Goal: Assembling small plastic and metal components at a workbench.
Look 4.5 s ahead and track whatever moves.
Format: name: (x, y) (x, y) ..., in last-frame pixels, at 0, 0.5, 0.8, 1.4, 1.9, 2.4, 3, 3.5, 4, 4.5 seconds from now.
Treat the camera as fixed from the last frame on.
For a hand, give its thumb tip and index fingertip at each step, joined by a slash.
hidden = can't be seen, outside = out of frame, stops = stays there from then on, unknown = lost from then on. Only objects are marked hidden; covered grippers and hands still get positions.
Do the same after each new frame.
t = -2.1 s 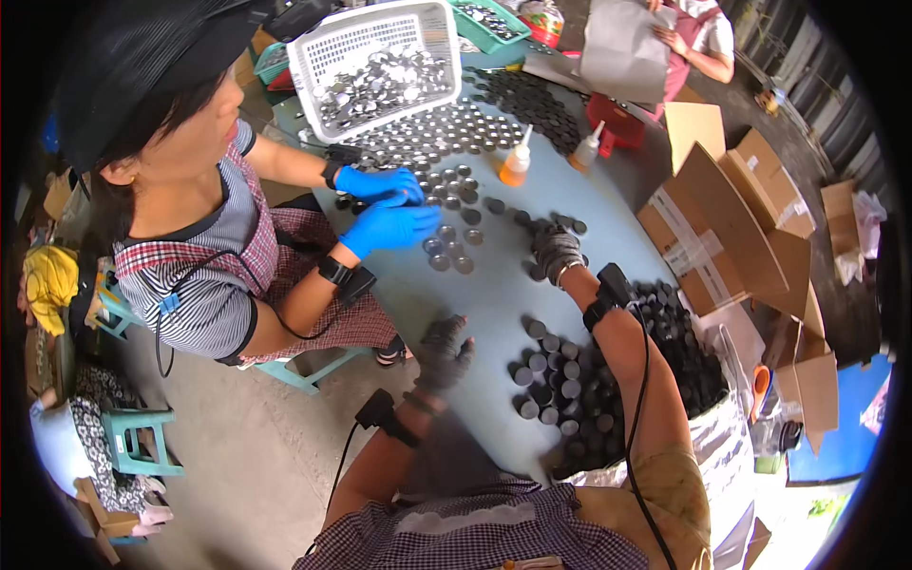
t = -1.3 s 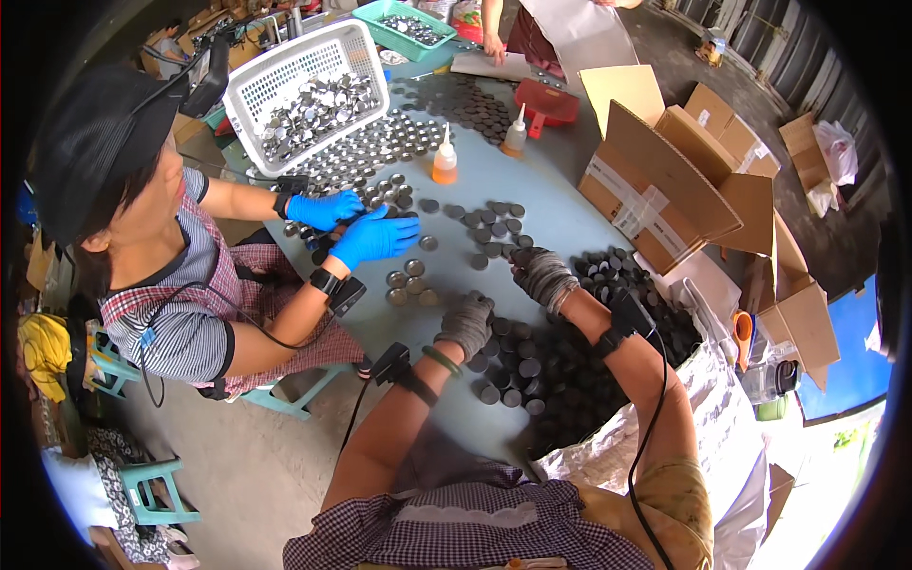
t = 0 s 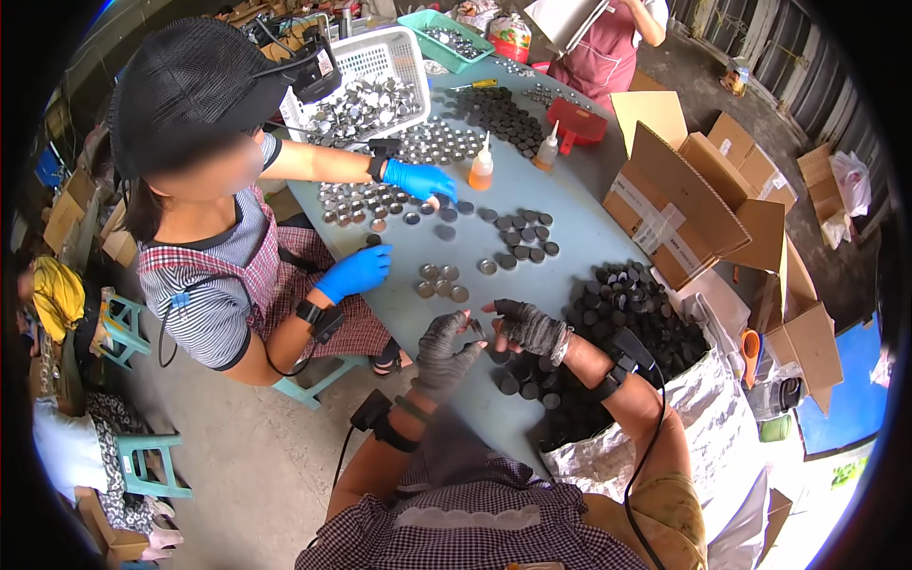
round black plastic cap: (470, 329) (485, 301) hidden hidden hidden hidden hidden hidden hidden hidden
round black plastic cap: hidden hidden hidden (498, 353) (464, 340) (464, 332) hidden hidden hidden hidden
round black plastic cap: hidden hidden hidden hidden hidden hidden hidden (510, 339) (467, 330) (462, 306)
left hand: (481, 344)/(466, 313) (478, 333)/(463, 305) (466, 346)/(456, 323) (502, 366)/(502, 341) (473, 352)/(464, 327) (469, 348)/(459, 326) (462, 343)/(450, 323) (513, 344)/(512, 330) (479, 341)/(468, 319) (466, 335)/(451, 314)
right hand: (497, 324)/(483, 310) (485, 308)/(482, 299) (492, 273)/(495, 265) (489, 279)/(495, 258) (487, 325)/(475, 307) (471, 331)/(464, 325) (465, 301)/(466, 291) (512, 293)/(510, 272) (496, 327)/(484, 312) (460, 315)/(459, 309)

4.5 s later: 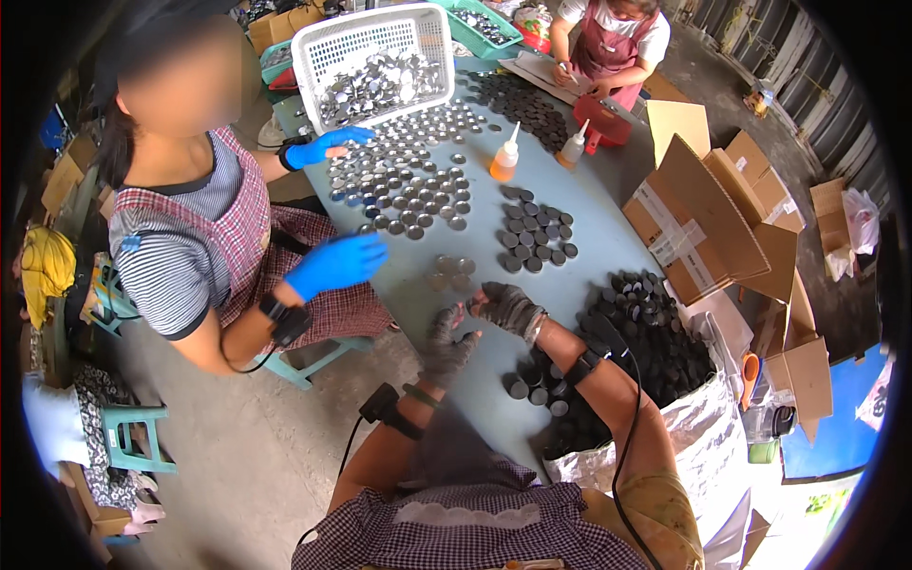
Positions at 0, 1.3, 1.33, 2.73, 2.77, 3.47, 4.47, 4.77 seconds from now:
round black plastic cap: hidden (528, 325) (527, 323) (498, 302) (496, 297) hidden hidden hidden
round black plastic cap: hidden hidden hidden hidden hidden (506, 343) (492, 332) (491, 331)
left hand: (477, 333)/(463, 309) (530, 334)/(533, 315) (529, 334)/(530, 312) (487, 350)/(475, 320) (487, 350)/(475, 321) (510, 348)/(513, 325) (500, 343)/(494, 318) (497, 345)/(488, 320)
right hand: (473, 311)/(471, 304) (536, 301)/(542, 292) (531, 309)/(536, 300) (488, 314)/(489, 306) (488, 305)/(490, 297) (511, 259)/(518, 244) (519, 321)/(511, 287) (516, 325)/(507, 313)

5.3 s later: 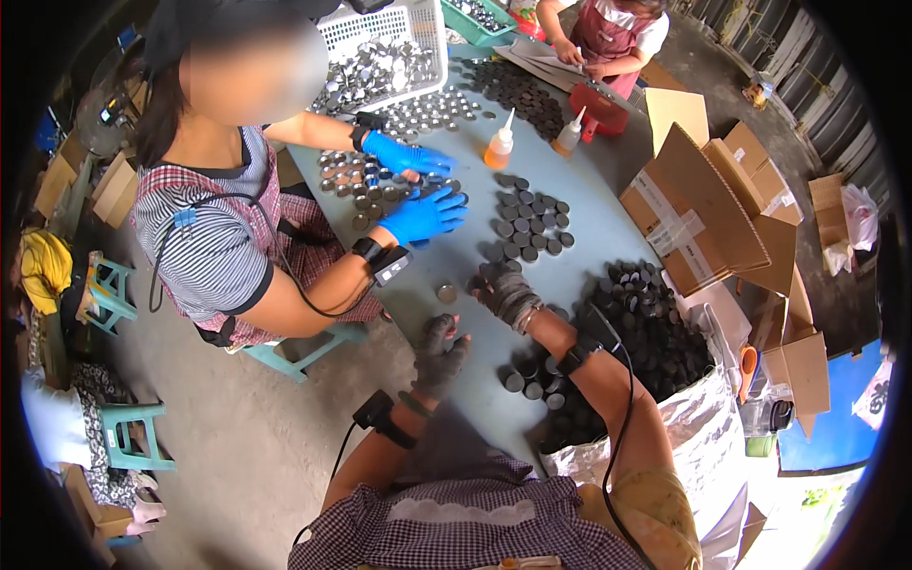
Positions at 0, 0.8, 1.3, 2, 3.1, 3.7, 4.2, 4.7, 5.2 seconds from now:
round black plastic cap: hidden (525, 355) (483, 332) hidden hidden hidden hidden hidden hidden
round black plastic cap: hidden hidden hidden hidden (485, 351) (469, 349) (472, 340) (488, 271) hidden
left hand: (467, 337)/(456, 318) (528, 364)/(532, 348) (490, 346)/(480, 322) (464, 350)/(459, 334) (491, 364)/(482, 336) (479, 364)/(464, 334) (475, 358)/(461, 330) (474, 339)/(469, 315) (467, 343)/(466, 324)
right hand: (477, 289)/(480, 283) (526, 295)/(530, 271) (508, 333)/(500, 321) (448, 302)/(453, 295) (486, 347)/(488, 343) (494, 334)/(486, 322) (480, 344)/(475, 335) (482, 270)/(484, 262) (444, 243)/(440, 225)

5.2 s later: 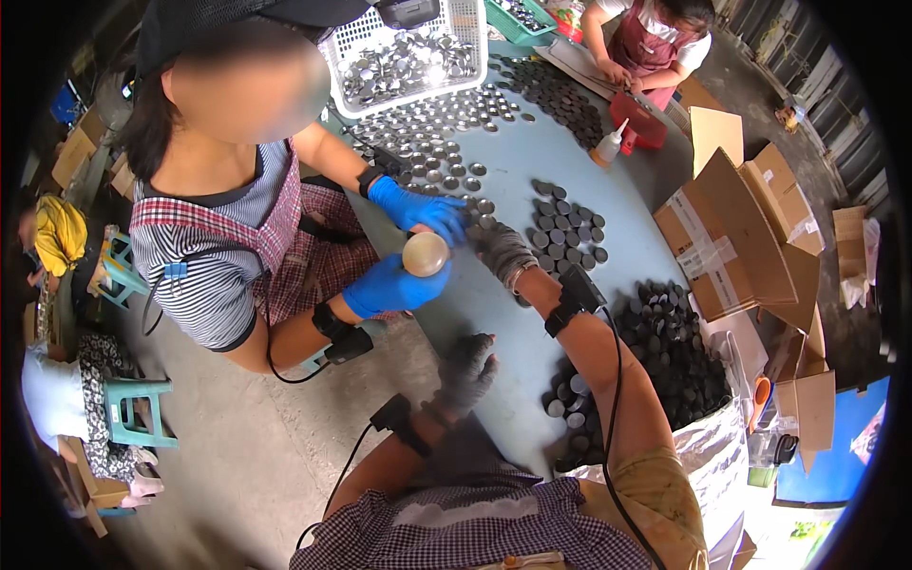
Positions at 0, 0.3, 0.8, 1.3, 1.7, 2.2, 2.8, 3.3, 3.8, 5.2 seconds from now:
batch of assembled black caps: (566, 229) (566, 229) (564, 234) (565, 201) (579, 183) stops
left hand: (491, 357)/(492, 339) (493, 353)/(492, 334) (549, 309)/(530, 254) (578, 238)/(555, 192) (581, 212)/(559, 176) (589, 221)/(570, 194) (526, 480)/(525, 468) (484, 439)/(486, 430) (452, 432)/(470, 430) (409, 426)/(410, 420)
right hand: (475, 252)/(471, 232) (520, 273)/(522, 263) (562, 301)/(584, 256) (578, 241)/(604, 210) (600, 219)/(627, 201) (621, 242)/(629, 235) (609, 288)/(619, 273) (513, 383)/(518, 354) (490, 471)/(499, 446) (499, 447)/(506, 435)

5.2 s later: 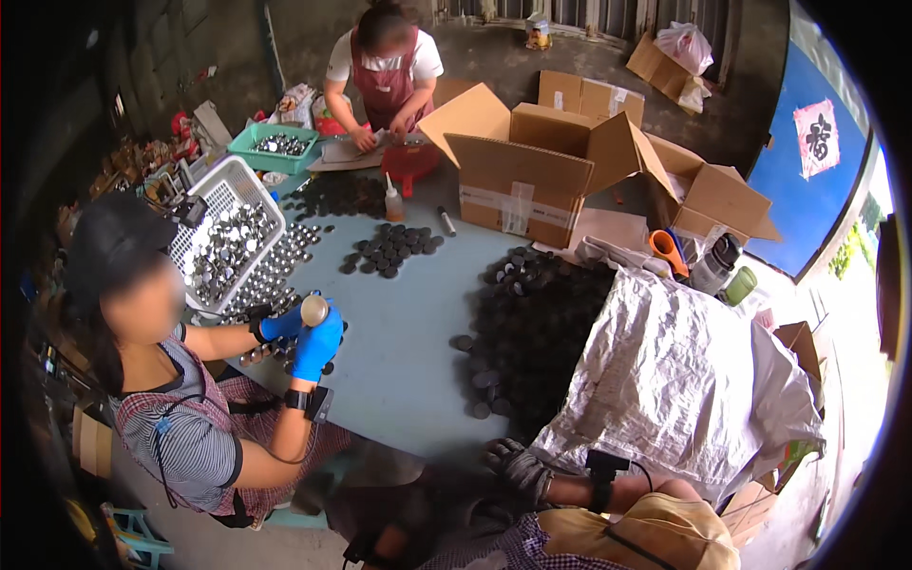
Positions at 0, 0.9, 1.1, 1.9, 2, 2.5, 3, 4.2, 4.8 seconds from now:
heap of black plastic caps: (530, 331) (526, 341) (527, 335) (533, 335) (539, 341) (546, 348) (546, 341) (548, 333) (548, 333)
round black plastic cap: hidden hidden hidden hidden hidden hidden hidden (409, 392) (408, 420)
left hand: (438, 500)/(436, 495) (465, 350)/(447, 335) (482, 324)/(467, 308) (518, 265)/(521, 255) (527, 266)/(528, 259) (510, 300)/(505, 288) (472, 345)/(475, 332) (417, 391)/(405, 378) (413, 430)/(394, 420)
right hand: (497, 463)/(494, 450) (520, 268)/(527, 264) (520, 261)/(530, 255) (515, 262)/(517, 261) (524, 265)/(526, 261) (506, 303)/(503, 293) (483, 347)/(481, 334) (417, 356)/(410, 354) (409, 413)/(408, 421)

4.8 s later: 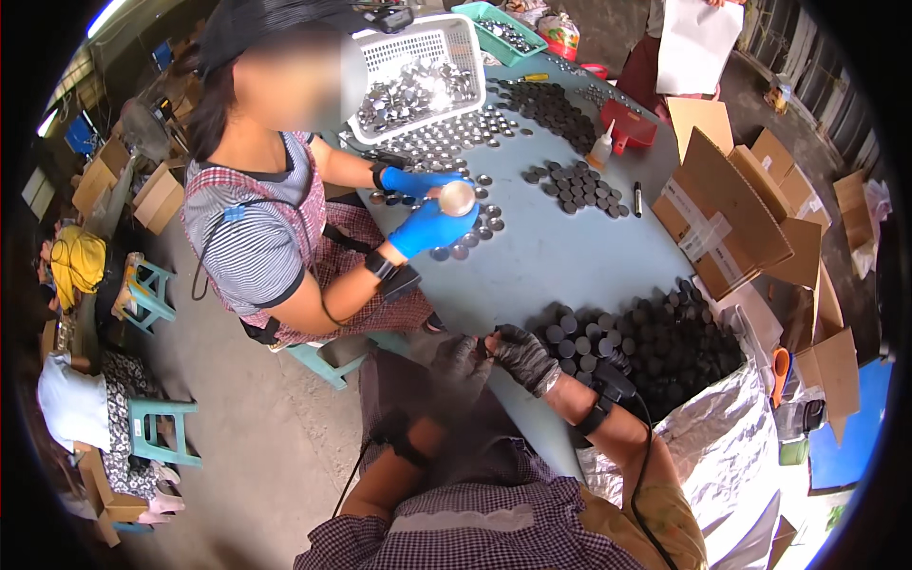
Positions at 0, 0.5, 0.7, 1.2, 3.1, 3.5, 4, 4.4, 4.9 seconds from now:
round black plastic cap: (484, 346) (483, 342) (484, 340) (506, 290) hidden hidden hidden hidden hidden
round black plastic cap: hidden hidden hidden hidden (516, 330) (512, 312) (500, 213) (503, 214) (555, 220)
left hand: (481, 357)/(472, 338) (490, 359)/(481, 336) (492, 356)/(484, 334) (496, 332)/(490, 313) (522, 343)/(515, 317) (519, 330)/(511, 305) (521, 325)/(516, 307) (517, 323)/(514, 308) (527, 330)/(527, 311)
right hand: (490, 340)/(482, 346) (508, 333)/(503, 320) (509, 331)/(504, 320) (502, 301)/(499, 292) (540, 321)/(530, 300) (519, 312)/(512, 302) (497, 217)/(504, 210) (501, 219)/(505, 212) (551, 221)/(554, 213)

